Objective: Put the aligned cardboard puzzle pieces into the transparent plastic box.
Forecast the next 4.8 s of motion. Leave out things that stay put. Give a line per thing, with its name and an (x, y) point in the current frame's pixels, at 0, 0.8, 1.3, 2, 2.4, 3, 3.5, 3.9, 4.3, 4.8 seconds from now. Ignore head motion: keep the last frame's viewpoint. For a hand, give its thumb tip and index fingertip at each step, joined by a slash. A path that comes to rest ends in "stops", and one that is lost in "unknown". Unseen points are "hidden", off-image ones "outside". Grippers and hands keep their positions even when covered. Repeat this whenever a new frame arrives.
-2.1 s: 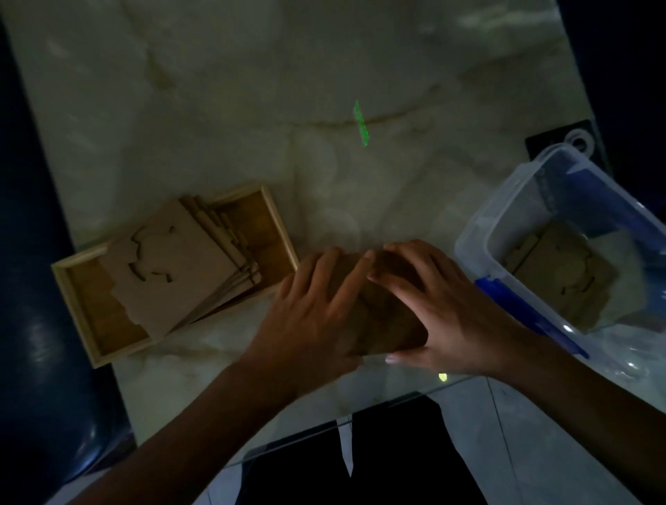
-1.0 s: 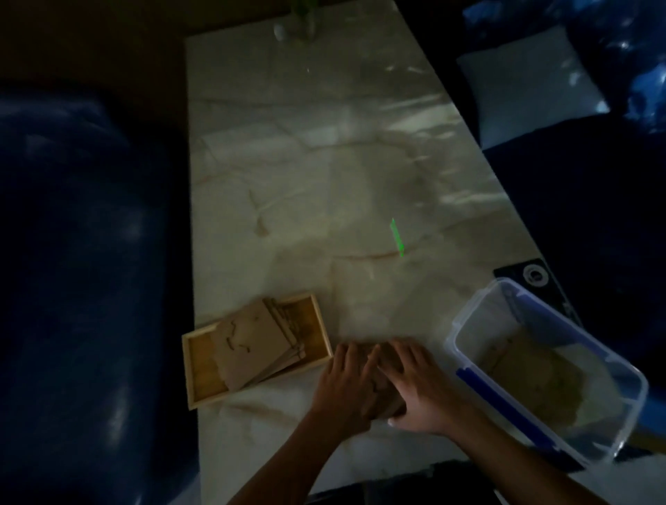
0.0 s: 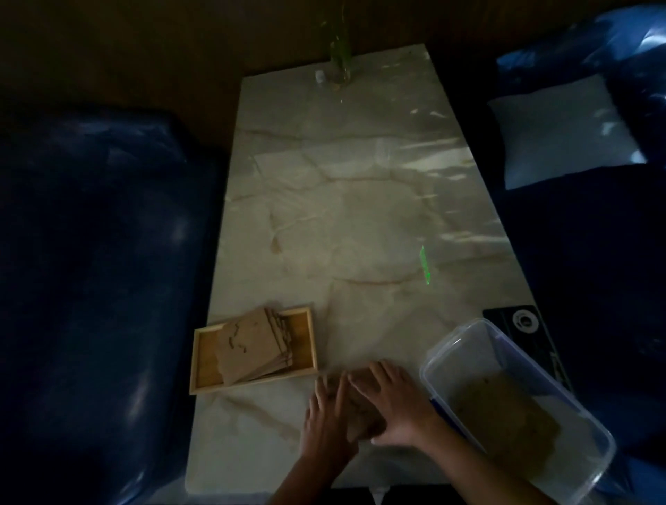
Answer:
stack of brown cardboard puzzle pieces: (359, 406) (363, 407) (355, 410) (351, 415) (350, 416) (349, 396) (355, 409) (358, 412) (356, 410) (346, 417)
left hand: (361, 441)/(344, 373) (350, 452)/(342, 383) (354, 446)/(339, 379) (341, 400)/(333, 395) (339, 406)/(335, 397) (330, 405)/(331, 393) (335, 414)/(338, 394) (343, 406)/(344, 404) (344, 405)/(344, 406) (340, 431)/(342, 397)
right hand: (371, 440)/(349, 373) (369, 435)/(366, 380) (374, 437)/(358, 384) (370, 455)/(357, 391) (357, 440)/(381, 375) (364, 407)/(371, 397) (372, 422)/(375, 409) (359, 420)/(366, 401) (366, 413)/(362, 409) (368, 420)/(365, 416)

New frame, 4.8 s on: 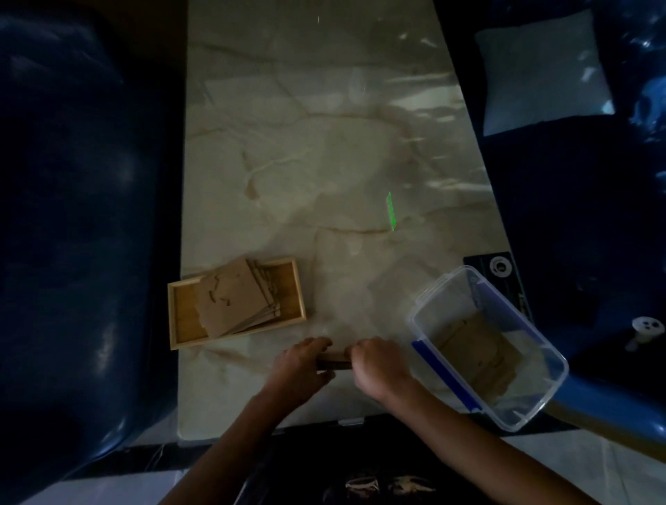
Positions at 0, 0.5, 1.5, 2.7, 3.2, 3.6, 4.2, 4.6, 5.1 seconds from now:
stack of brown cardboard puzzle pieces: (338, 361) (335, 362) (345, 359) (442, 365) (483, 348) (489, 352) (483, 355) stops
left hand: (333, 374)/(333, 343) (328, 365)/(334, 349) (331, 381)/(330, 370) (427, 357)/(425, 353) (477, 336)/(472, 333) (486, 343)/(478, 336) (478, 347)/(471, 345) (478, 346)/(460, 327) (483, 344)/(461, 329)
right hand: (359, 362)/(355, 359) (352, 366)/(351, 355) (366, 377)/(361, 358) (468, 365)/(476, 357) (568, 393)/(571, 391) (550, 382)/(546, 384) (550, 379)/(552, 380) stops

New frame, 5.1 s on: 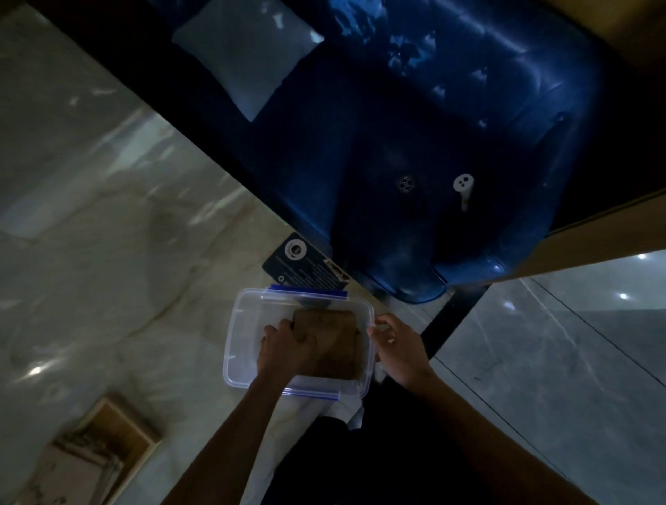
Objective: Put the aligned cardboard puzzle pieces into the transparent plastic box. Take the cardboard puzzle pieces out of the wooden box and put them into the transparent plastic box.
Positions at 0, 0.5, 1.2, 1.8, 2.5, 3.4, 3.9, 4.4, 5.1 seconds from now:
stack of brown cardboard puzzle pieces with cutout pattern: (71, 475) (71, 475) (71, 475) (71, 475) (71, 475) (71, 488) (44, 497) outside outside
left hand: (312, 335)/(296, 332) (320, 337)/(299, 328) (325, 327)/(297, 322) (280, 409)/(259, 378) outside outside outside outside outside
right hand: (368, 324)/(369, 329) (368, 325)/(370, 330) (370, 328)/(369, 314) (299, 364)/(294, 322) (145, 497)/(141, 473) (85, 464)/(119, 426) (70, 484)/(86, 462) (87, 491)/(76, 488) outside/(58, 495)

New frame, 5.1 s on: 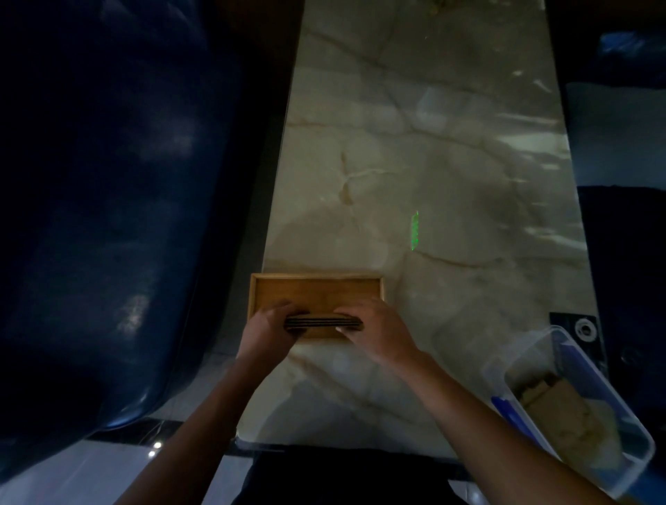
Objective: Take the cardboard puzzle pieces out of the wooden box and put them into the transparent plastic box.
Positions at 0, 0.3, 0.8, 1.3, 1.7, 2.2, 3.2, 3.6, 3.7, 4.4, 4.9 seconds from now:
stack of brown cardboard puzzle pieces with cutout pattern: (323, 323) (321, 322) (320, 312) (326, 311) (325, 313) (338, 336) (465, 381) (557, 405) (571, 409) (589, 422) (575, 428)
transparent plastic box with blue clips: (569, 410) (569, 410) (569, 410) (569, 410) (569, 410) (569, 410) (569, 410) (569, 410) (569, 410) (541, 401) (554, 405)
left hand: (305, 327)/(308, 308) (307, 329)/(304, 298) (309, 320)/(307, 301) (314, 319)/(316, 306) (316, 320)/(317, 308) (333, 342)/(329, 308) (446, 376)/(443, 367) (545, 397)/(530, 384) (555, 400)/(547, 389) (575, 404)/(561, 393) (564, 407)/(535, 395)
right hand: (338, 326)/(334, 308) (335, 331)/(333, 297) (336, 317)/(332, 302) (335, 326)/(338, 292) (332, 319)/(332, 305) (347, 336)/(348, 319) (479, 381)/(479, 377) (567, 412)/(561, 400) (580, 418)/(570, 404) (652, 451)/(637, 448) (656, 459)/(665, 472)

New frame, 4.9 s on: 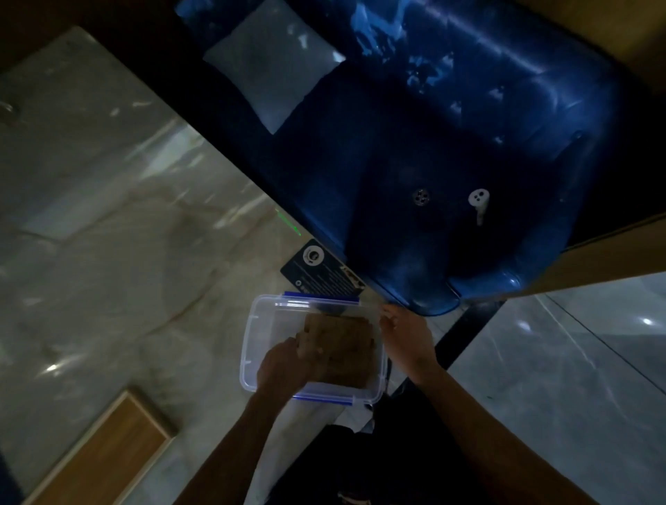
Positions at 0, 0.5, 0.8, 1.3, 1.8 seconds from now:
left hand: (317, 346)/(304, 351) (312, 349)/(301, 350) (315, 357)/(297, 326) (328, 348)/(309, 331) (312, 336)/(286, 327)
right hand: (387, 319)/(385, 331) (384, 317)/(382, 325) (385, 318)/(382, 331) (385, 319)/(382, 332) (383, 319)/(380, 314)

